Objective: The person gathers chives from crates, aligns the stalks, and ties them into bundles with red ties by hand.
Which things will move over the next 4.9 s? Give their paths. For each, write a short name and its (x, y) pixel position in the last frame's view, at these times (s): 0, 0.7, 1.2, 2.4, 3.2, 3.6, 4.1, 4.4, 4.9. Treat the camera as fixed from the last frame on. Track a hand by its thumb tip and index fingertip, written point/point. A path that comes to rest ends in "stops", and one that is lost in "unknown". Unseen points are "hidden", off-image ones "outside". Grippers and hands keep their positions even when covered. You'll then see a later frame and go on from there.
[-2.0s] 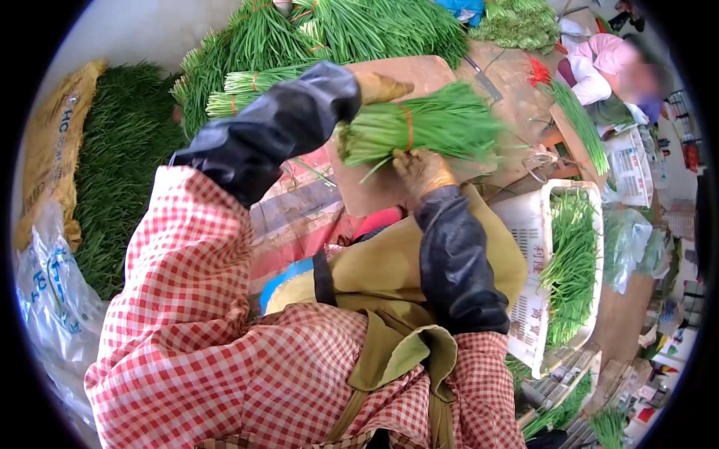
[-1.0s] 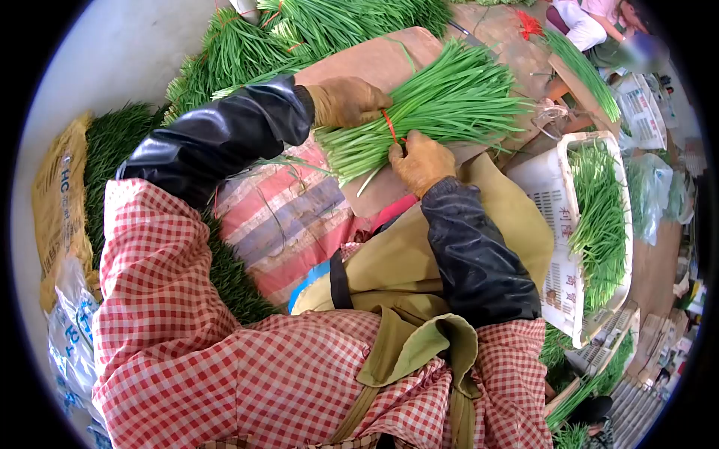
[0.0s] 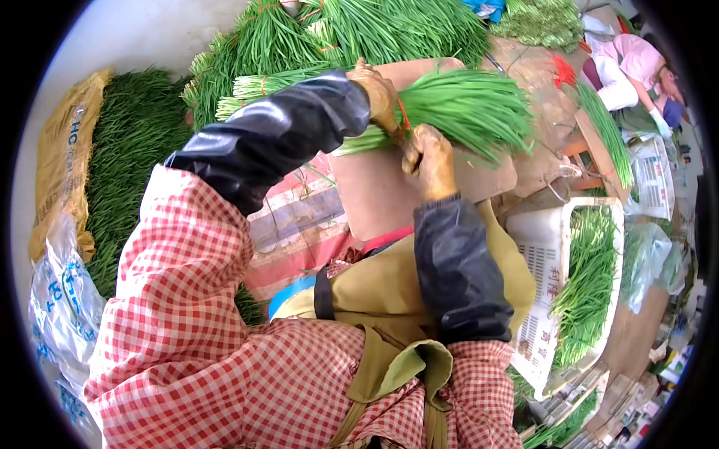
chive bundle tied with red band: (438, 110) (403, 52) (321, 209) stops
red plastic tie: hidden hidden hidden hidden (376, 421) (385, 430) (386, 420) (546, 372) (338, 172)
clump of loose chive scraps: hidden hidden (458, 411) (437, 361) hidden hidden hidden hidden hidden
left hand: (397, 140)/(382, 80) (333, 88)/(330, 58) (302, 64)/(300, 36) (410, 146)/(409, 126) (489, 250)/(501, 232) (460, 173)/(458, 155) (545, 264)/(556, 244) (555, 373)/(559, 346) (423, 127)/(411, 141)
right hand: (422, 122)/(415, 137) (319, 87)/(310, 101) (498, 409)/(499, 404) (471, 357)/(473, 358) (372, 410)/(370, 411) (397, 404)/(397, 404) (420, 406)/(412, 406) (523, 359)/(524, 348) (544, 362)/(581, 359)

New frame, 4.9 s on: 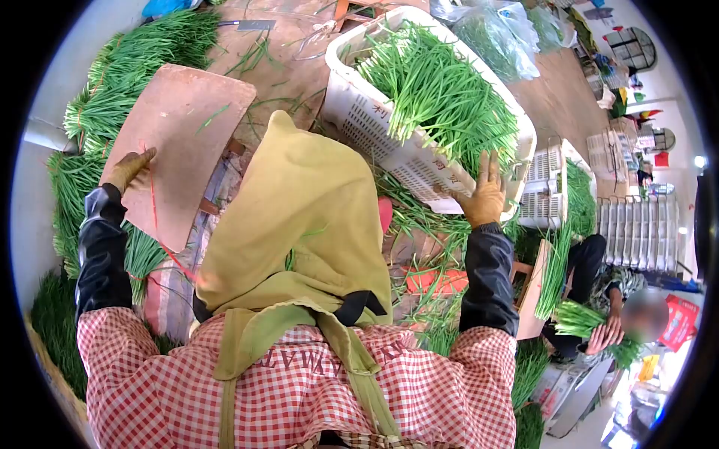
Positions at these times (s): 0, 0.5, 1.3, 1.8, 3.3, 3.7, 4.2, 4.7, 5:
red plastic tie: (156, 224) hidden hidden hidden (160, 197) stops
small bunch of pale-stemmed chives: (429, 95) (422, 101) (429, 73) (346, 188) (347, 254) (342, 256) (341, 258) (346, 250) (374, 273)
left hand: (150, 145)/(161, 158) (358, 82)/(349, 94) (371, 40)/(373, 48) (450, 70)/(458, 101) (366, 237)/(382, 246) (370, 243)/(380, 246) (373, 244)/(384, 249) (358, 227)/(373, 239) (439, 273)/(432, 270)
right hand: (455, 189)/(490, 151) (424, 138)/(419, 127) (408, 66)/(414, 55) (514, 149)/(485, 131) (486, 214)/(444, 197) (428, 242)/(432, 230) (406, 218)/(408, 202) (459, 245)/(453, 239) (452, 257)/(423, 212)

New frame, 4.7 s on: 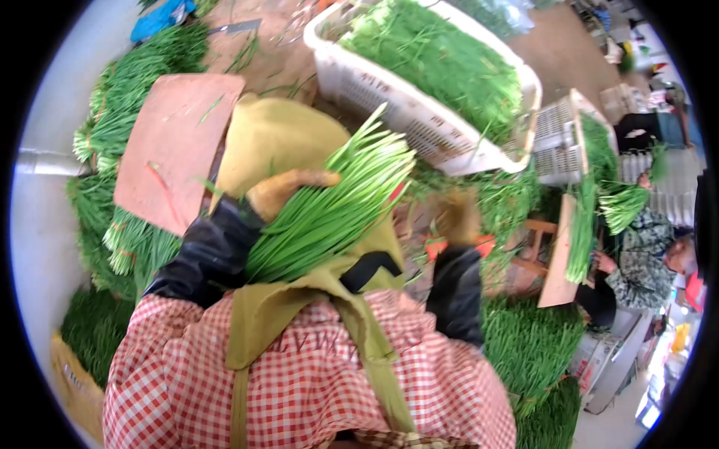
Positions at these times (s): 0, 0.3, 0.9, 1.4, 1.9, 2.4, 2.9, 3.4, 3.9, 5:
red plastic tie: (165, 191) (165, 191) (165, 191) (165, 191) (165, 191) (155, 193) (142, 195) (106, 185) stops
small bunch of pale-stemmed chives: (331, 208) (365, 231) (430, 251) (443, 202) (540, 161) outside (94, 233) (129, 216) (147, 224) (182, 202)
left hand: (329, 176)/(351, 190) (421, 213)/(422, 218) (458, 223)/(458, 238) (453, 174)/(457, 183) (503, 212)/(525, 135) (241, 55)/outside (86, 217)/(101, 196) (128, 204)/(144, 193) (148, 239)/(170, 223) (201, 222)/(193, 206)
right hand: (465, 198)/(457, 193) (437, 196)/(404, 157) (454, 216)/(442, 210) (472, 172)/(455, 162) (547, 134)/(555, 124) unknown

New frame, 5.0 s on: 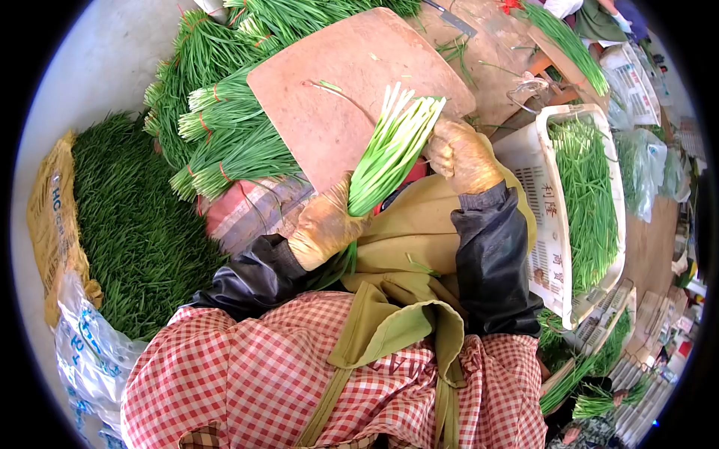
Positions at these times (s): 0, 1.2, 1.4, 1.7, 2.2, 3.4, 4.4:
small bunch of pale-stemmed chives: (376, 180) (359, 185) (370, 193) (379, 211) (391, 216) (370, 194) (205, 107)
left hand: (367, 205)/(367, 180) (350, 222)/(376, 188) (361, 230)/(385, 200) (369, 209)/(392, 223) (374, 212)/(389, 207) (347, 180)/(390, 200) (226, 109)/(228, 96)
right hand: (434, 119)/(431, 128) (481, 104)/(480, 116) (459, 110)/(461, 105) (431, 157)/(424, 139) (431, 173)/(430, 167) (449, 111)/(417, 76) (438, 130)/(450, 128)

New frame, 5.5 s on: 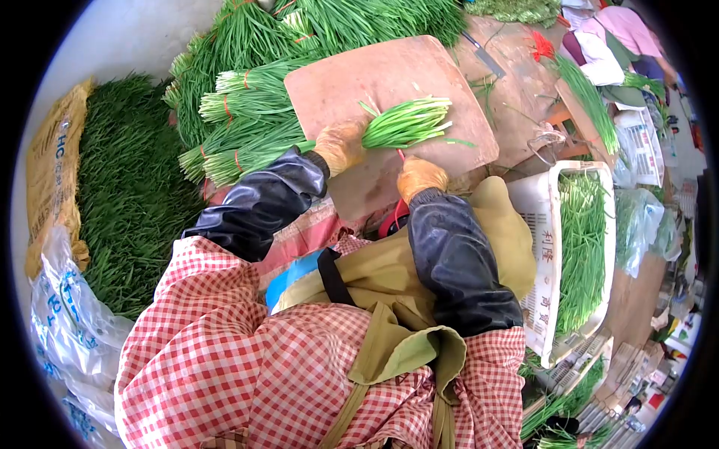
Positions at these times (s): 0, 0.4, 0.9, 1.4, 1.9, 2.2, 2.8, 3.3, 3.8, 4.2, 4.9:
small bunch of pale-stemmed chives: (371, 132) (369, 128) (371, 133) (395, 128) stops
thick bunch of leafy chives: hidden hidden hidden hidden (557, 312) (550, 315) (581, 292) (576, 307) (600, 268) (600, 295) (593, 405)
left hand: (361, 147)/(368, 126) (361, 140)/(368, 118) (365, 155)/(365, 86) (560, 188)/(575, 174) (539, 293)/(550, 294) (541, 293)/(544, 297) (568, 282)/(577, 276) (565, 300)/(585, 285) (565, 274)/(576, 266) (576, 305)/(595, 288) (615, 306)/(610, 282)
right hand: (404, 174)/(411, 171) (388, 179)/(387, 164) (539, 284)/(543, 274) (562, 356)/(558, 350) (565, 355)/(560, 350) (564, 355)/(560, 351) (571, 352)/(568, 345) (605, 332)/(603, 312) (607, 290)/(620, 278) (605, 288)/(607, 291) unknown

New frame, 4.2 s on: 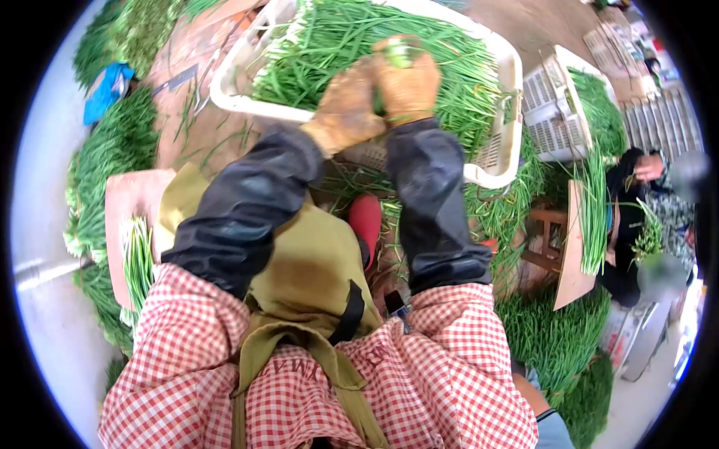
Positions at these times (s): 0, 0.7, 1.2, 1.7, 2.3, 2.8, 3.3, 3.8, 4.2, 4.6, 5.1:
thick bunch of leafy chives: (395, 62) (596, 237) (399, 263) (381, 214) (373, 234) (366, 233) (296, 225) (252, 281) (236, 284) (246, 275) (239, 285)
left hand: (391, 117)/(385, 66) (349, 60)/(355, 42) (373, 220)/(412, 212) (380, 227)/(396, 217) (370, 269)/(388, 251) (369, 273)/(377, 267) (256, 293)/(265, 275) (192, 283)/(189, 267) (184, 292)/(192, 253) (189, 288)/(183, 272) (184, 290)/(181, 271)

